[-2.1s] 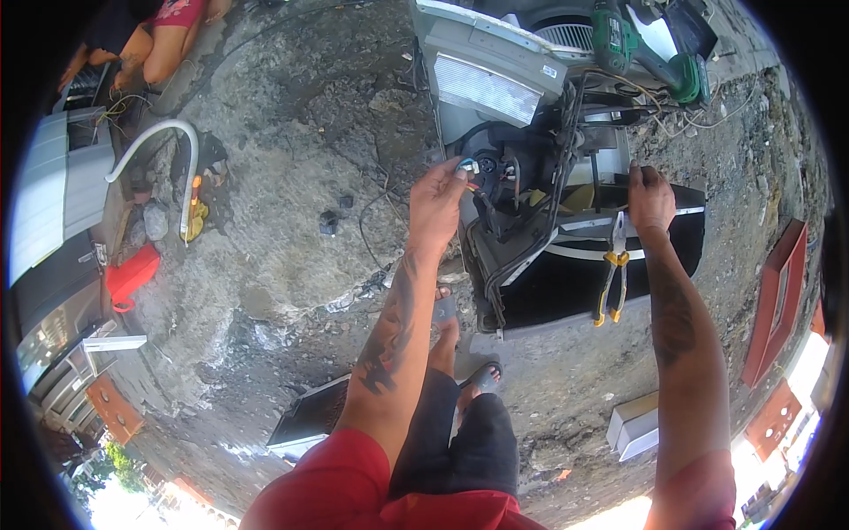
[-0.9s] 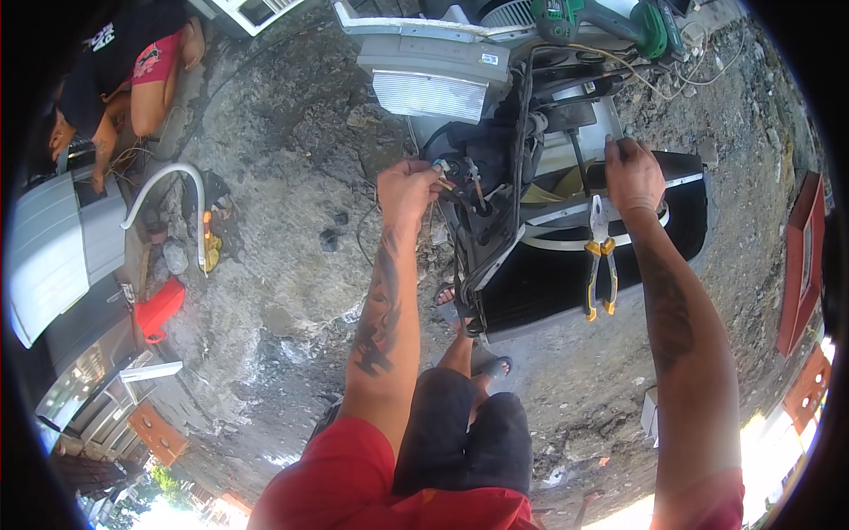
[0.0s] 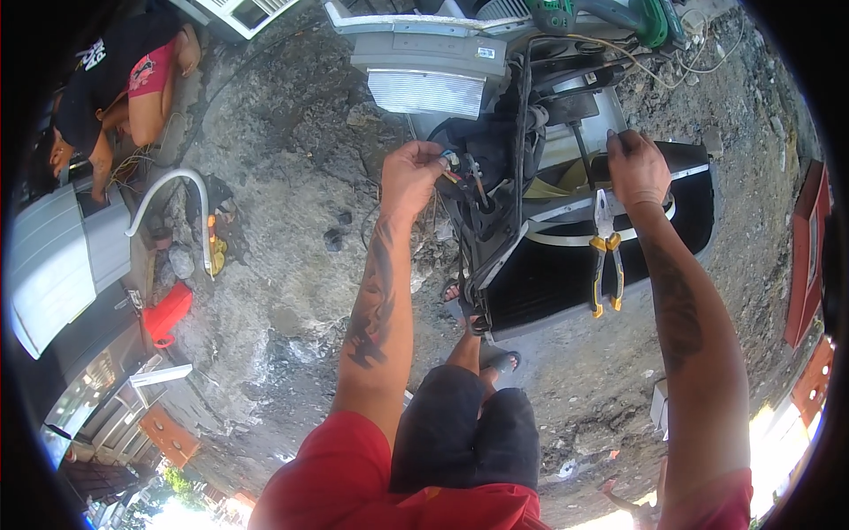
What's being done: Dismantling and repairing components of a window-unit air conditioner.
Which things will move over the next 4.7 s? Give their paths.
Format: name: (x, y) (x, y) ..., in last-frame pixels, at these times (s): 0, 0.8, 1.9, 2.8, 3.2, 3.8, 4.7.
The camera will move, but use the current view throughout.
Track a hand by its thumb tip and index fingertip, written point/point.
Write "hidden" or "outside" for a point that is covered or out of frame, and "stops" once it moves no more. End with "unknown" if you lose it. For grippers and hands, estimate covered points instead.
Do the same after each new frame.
left hand: (444, 159)/(442, 150) (444, 162)/(445, 154) (445, 164)/(443, 153) (450, 172)/(446, 167) (450, 176)/(437, 168) (451, 172)/(439, 170) (435, 169)/(431, 168)

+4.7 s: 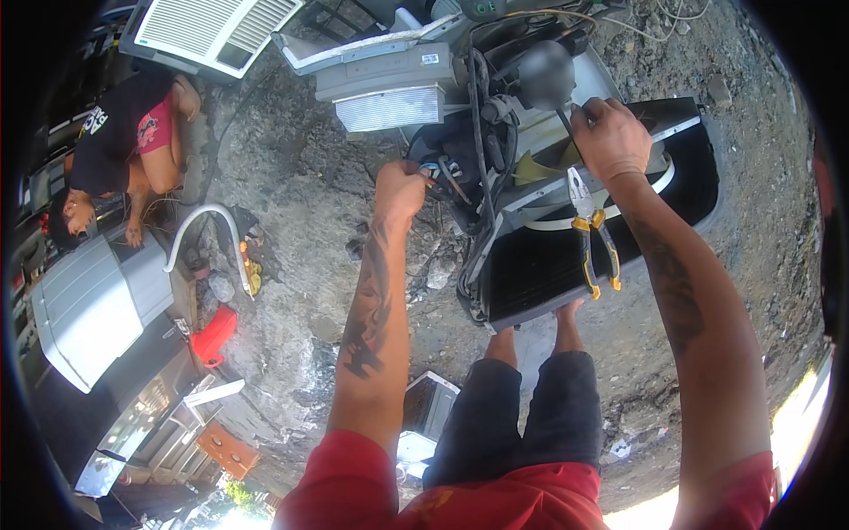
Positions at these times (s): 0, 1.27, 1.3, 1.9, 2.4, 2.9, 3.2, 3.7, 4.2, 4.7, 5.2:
left hand: (427, 172)/(424, 172) (429, 176)/(423, 176) (429, 177)/(424, 176) (426, 177)/(416, 178) (420, 175)/(417, 172) (426, 161)/(423, 167) (432, 170)/(429, 176) (432, 171)/(418, 169) (414, 172)/(412, 172) (414, 167)/(408, 152) (413, 165)/(415, 165)

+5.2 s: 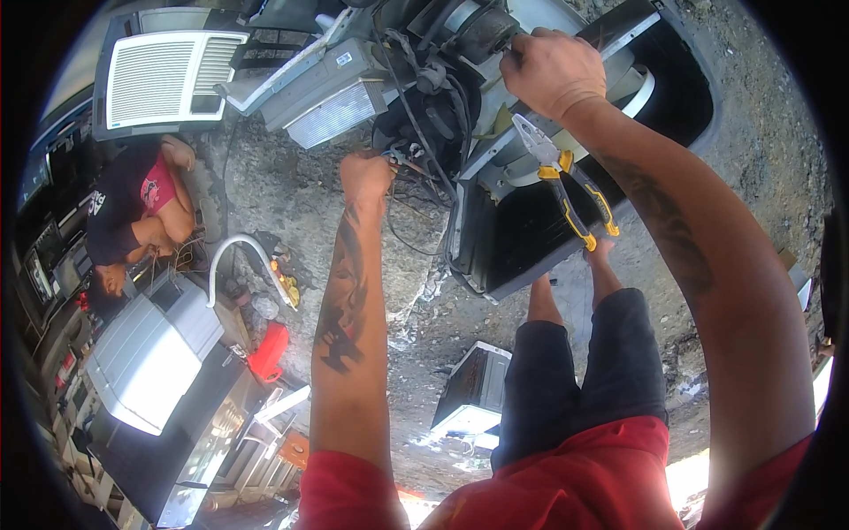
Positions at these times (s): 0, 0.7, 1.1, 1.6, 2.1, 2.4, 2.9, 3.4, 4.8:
left hand: (383, 157)/(387, 155) (385, 157)/(384, 160) (392, 163)/(389, 159) (393, 158)/(390, 156) (402, 160)/(398, 159) (393, 152)/(391, 153) (426, 162)/(405, 162) (440, 149)/(402, 140) (431, 137)/(379, 134)
right hand: (512, 57)/(522, 55) (512, 55)/(526, 58) (514, 55)/(526, 58) (517, 54)/(528, 54) (527, 51)/(539, 51) (524, 47)/(536, 47) (530, 46)/(541, 43) stops

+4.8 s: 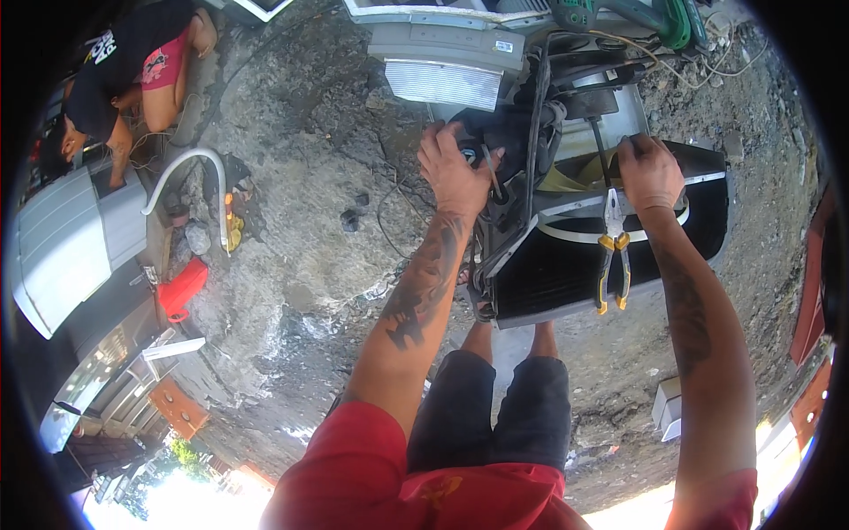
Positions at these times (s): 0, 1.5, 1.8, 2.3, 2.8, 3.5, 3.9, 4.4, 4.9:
left hand: (497, 154)/(456, 124) (459, 304)/(453, 299) (430, 382)/(422, 376) (474, 455)/(490, 439) (443, 435)/(457, 427) (332, 369)/(333, 370) (424, 424)/(418, 416) (407, 469)/(408, 465) (420, 482)/(414, 480)
right hand: (627, 141)/(632, 142) (640, 137)/(647, 140) (629, 117)/(626, 115) (621, 286)/(626, 270) (586, 303)/(600, 297) (545, 372)/(558, 366) (637, 49)/(645, 56) outside outside

